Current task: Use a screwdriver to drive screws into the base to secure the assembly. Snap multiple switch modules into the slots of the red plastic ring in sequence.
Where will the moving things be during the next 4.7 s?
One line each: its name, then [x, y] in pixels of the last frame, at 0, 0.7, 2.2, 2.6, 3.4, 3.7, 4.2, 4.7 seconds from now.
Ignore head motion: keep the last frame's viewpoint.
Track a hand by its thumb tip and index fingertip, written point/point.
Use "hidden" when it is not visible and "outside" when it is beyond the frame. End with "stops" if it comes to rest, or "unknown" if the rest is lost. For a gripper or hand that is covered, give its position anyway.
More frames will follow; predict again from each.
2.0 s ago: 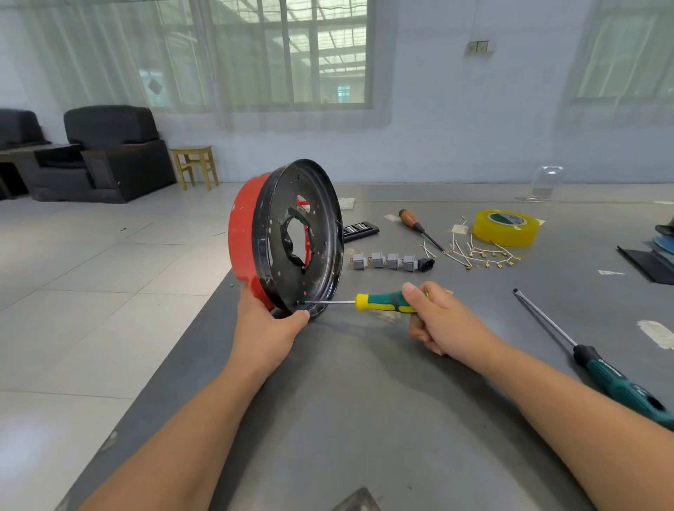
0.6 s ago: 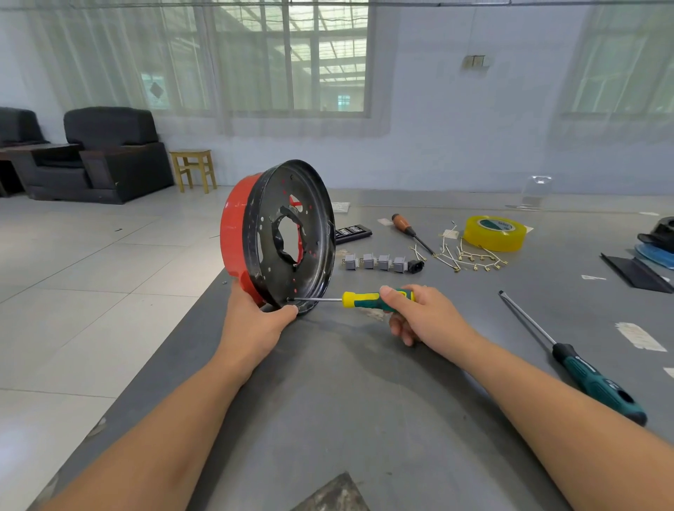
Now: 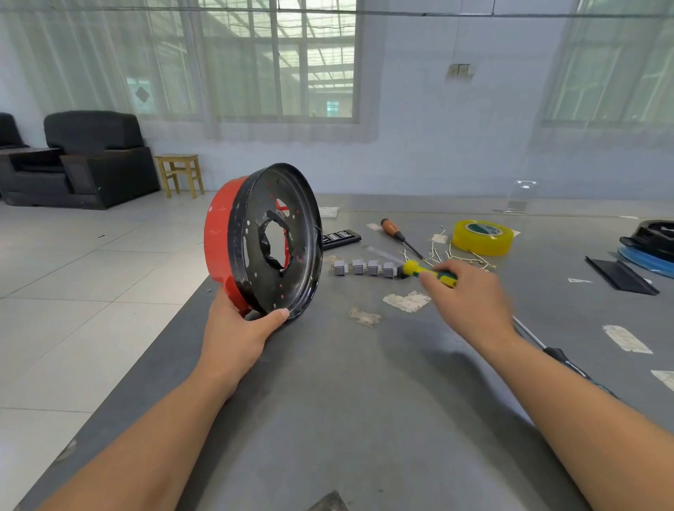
red plastic ring on black round base: [264, 242] [285, 241] [316, 338] [309, 335] [253, 318] [253, 312] [252, 312] [262, 316]
yellow and green screwdriver: [415, 270] [457, 302] [466, 308] stops
gray switch module: [340, 268] [340, 268] [340, 268] [340, 268] [340, 268] [340, 268] [337, 274] [347, 323]
left hand: [288, 314]/[268, 283] [297, 317]/[277, 281] [253, 302]/[259, 278] [362, 310]/[358, 312] [275, 333]/[277, 331] [274, 329]/[278, 326] [275, 331]/[273, 330] [290, 336]/[285, 328]
right hand: [427, 270]/[429, 276] [461, 306]/[477, 306] [415, 312]/[403, 319] [388, 327]/[360, 302] [366, 306]/[362, 297] [345, 275]/[341, 258] [331, 279]/[331, 263] [345, 339]/[351, 306]

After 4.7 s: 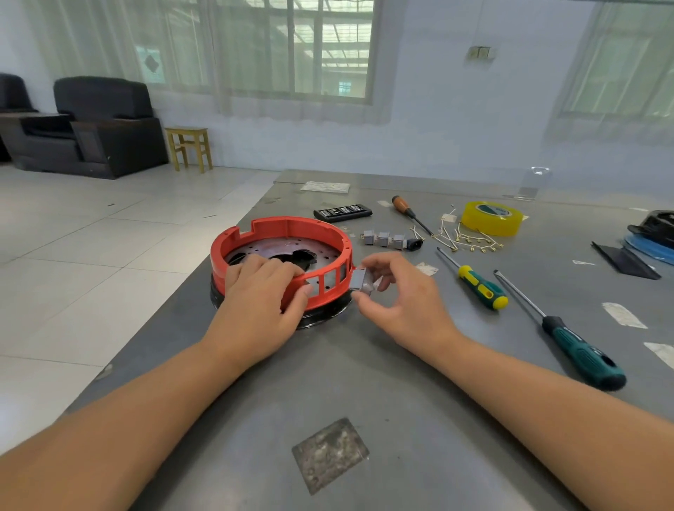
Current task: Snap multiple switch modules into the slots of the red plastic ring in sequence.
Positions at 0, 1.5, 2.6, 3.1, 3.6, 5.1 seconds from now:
red plastic ring on black round base: [281, 269] [296, 269] [296, 270] [296, 271] [288, 269] [283, 267]
gray switch module: [360, 280] [331, 293] [324, 290] [323, 292] [293, 296] [291, 286]
left hand: [307, 288]/[302, 283] [326, 299]/[329, 281] [319, 302]/[307, 275] [313, 293]/[309, 278] [283, 299]/[284, 282] [293, 280]/[296, 266]
right hand: [358, 295]/[365, 265] [334, 297]/[337, 286] [333, 294]/[335, 285] [331, 289]/[330, 261] [309, 293]/[311, 275] [363, 254]/[363, 240]

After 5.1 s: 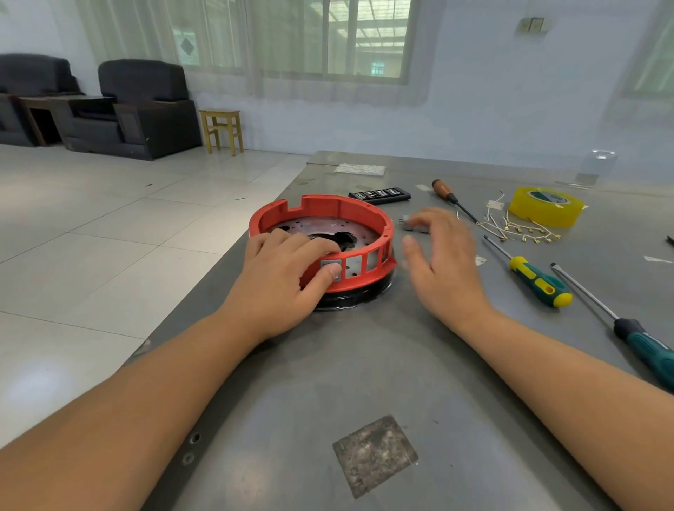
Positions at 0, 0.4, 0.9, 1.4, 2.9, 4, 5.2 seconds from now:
gray switch module: [331, 269] [327, 262] [327, 263] [320, 275] [331, 279] [329, 276] [318, 277]
gray switch module: [406, 222] [406, 222] [395, 226] [399, 265] [360, 279] [360, 273] [347, 277]
left hand: [333, 263]/[336, 249] [328, 256]/[333, 246] [328, 257]/[331, 245] [324, 268]/[327, 255] [349, 286]/[348, 265] [353, 276]/[345, 258] [341, 270]/[337, 260]
right hand: [409, 238]/[408, 224] [419, 228]/[418, 218] [398, 231]/[397, 221] [395, 277]/[398, 245] [353, 290]/[354, 266] [369, 281]/[366, 265] [359, 277]/[350, 253]

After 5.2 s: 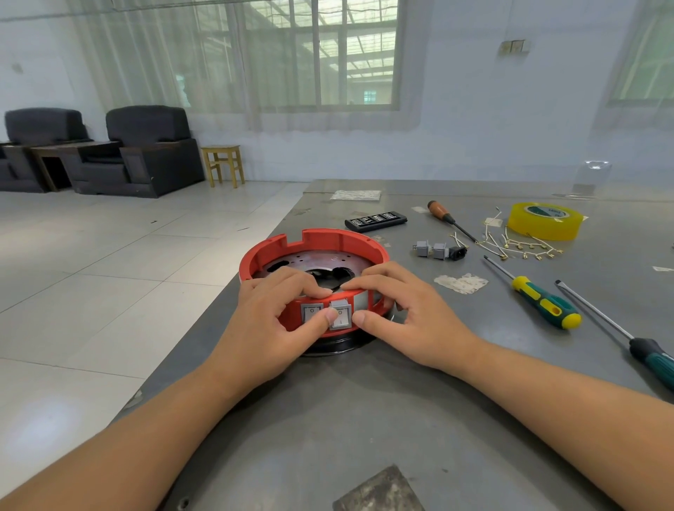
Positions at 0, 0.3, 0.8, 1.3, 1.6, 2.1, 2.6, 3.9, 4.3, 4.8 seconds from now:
gray switch module: [312, 314] [311, 314] [310, 314] [310, 315] [309, 316] [310, 314] [311, 312] hidden hidden [298, 318]
gray switch module: [340, 315] [340, 316] [339, 317] [337, 316] [336, 315] [337, 308] [337, 308] [327, 318] [325, 317] [324, 313]
gray switch module: [422, 249] [422, 249] [422, 249] [422, 249] [422, 249] [422, 249] [411, 245] [368, 321] [363, 322] [361, 319]
left hand: [334, 307]/[331, 296] [332, 310]/[330, 296] [324, 327]/[323, 291] [327, 323]/[323, 296] [322, 317]/[323, 295] [327, 302]/[338, 288] [329, 304]/[338, 287] [364, 332]/[354, 310] [363, 333]/[351, 311] [322, 308]/[329, 291]
right hand: [355, 311]/[345, 286] [355, 311]/[346, 289] [354, 314]/[352, 291] [352, 310]/[355, 296] [351, 309]/[351, 294] [424, 266]/[423, 256] [416, 249]/[415, 240] [363, 331]/[361, 301] [364, 332]/[364, 305] [368, 329]/[368, 310]

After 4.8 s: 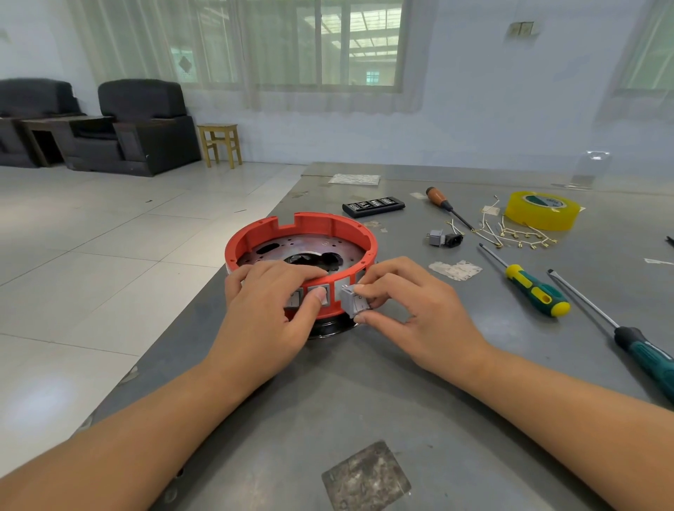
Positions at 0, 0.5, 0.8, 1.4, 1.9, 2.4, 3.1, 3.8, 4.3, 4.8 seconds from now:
red plastic ring on black round base: [301, 270] [302, 270] [301, 270] [301, 270] [301, 271] [312, 279] stops
gray switch module: [293, 299] [292, 299] [292, 299] [292, 298] [294, 300] [276, 308] [281, 312] [272, 305] [276, 309] [289, 310]
gray switch module: [318, 295] [320, 295] [319, 295] [319, 295] [315, 297] [299, 310] [300, 309] [301, 311] [302, 310] [305, 307]
gray switch module: [354, 301] [348, 295] [346, 295] [346, 294] [343, 297] [328, 314] stops
left hand: [316, 290]/[324, 273] [316, 288]/[325, 271] [316, 289]/[325, 272] [316, 288]/[324, 271] [336, 293]/[325, 287] [317, 317]/[315, 289] [317, 312]/[320, 283] [301, 294]/[310, 268] [282, 294]/[295, 268] [325, 298]/[331, 274]
right hand: [361, 312]/[362, 293] [365, 303]/[361, 288] [361, 303]/[356, 288] [359, 300]/[355, 285] [348, 303]/[344, 282] [348, 312]/[341, 283] [343, 307]/[339, 286] [339, 296]/[339, 288] [340, 292]/[341, 291] [346, 291]/[340, 282]

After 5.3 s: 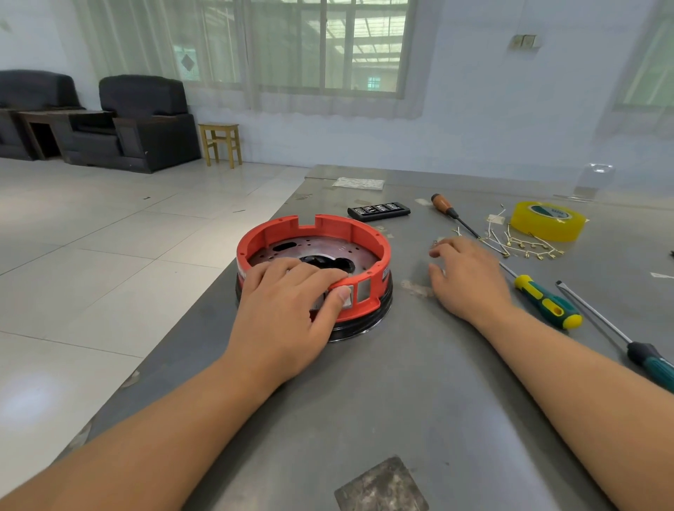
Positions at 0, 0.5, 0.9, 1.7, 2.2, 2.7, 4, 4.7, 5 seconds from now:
red plastic ring on black round base: [314, 274] [315, 273] [315, 274] [323, 285] [322, 285] [321, 286] [326, 290] stops
gray switch module: [315, 310] [314, 306] [313, 303] hidden hidden [302, 315] [294, 320] stops
gray switch module: [344, 296] [342, 296] [339, 297] [335, 309] [331, 318] [330, 313] [319, 319] stops
gray switch module: [441, 246] [436, 245] [414, 269] [383, 326] [374, 323] [365, 317] [352, 325] stops
left hand: [339, 288]/[343, 276] [336, 287]/[339, 276] [336, 295]/[336, 277] [376, 339]/[365, 304] [363, 333]/[359, 302] [338, 315]/[336, 289] [334, 320]/[340, 298] [333, 325]/[338, 288] [336, 329]/[340, 289]
right hand: [435, 263]/[435, 254] [438, 244]/[443, 243] [404, 276]/[404, 259] [380, 335]/[375, 303] [375, 330]/[372, 298] [373, 327]/[371, 300] [368, 317]/[365, 292] [367, 322]/[364, 292] [365, 322]/[365, 294]

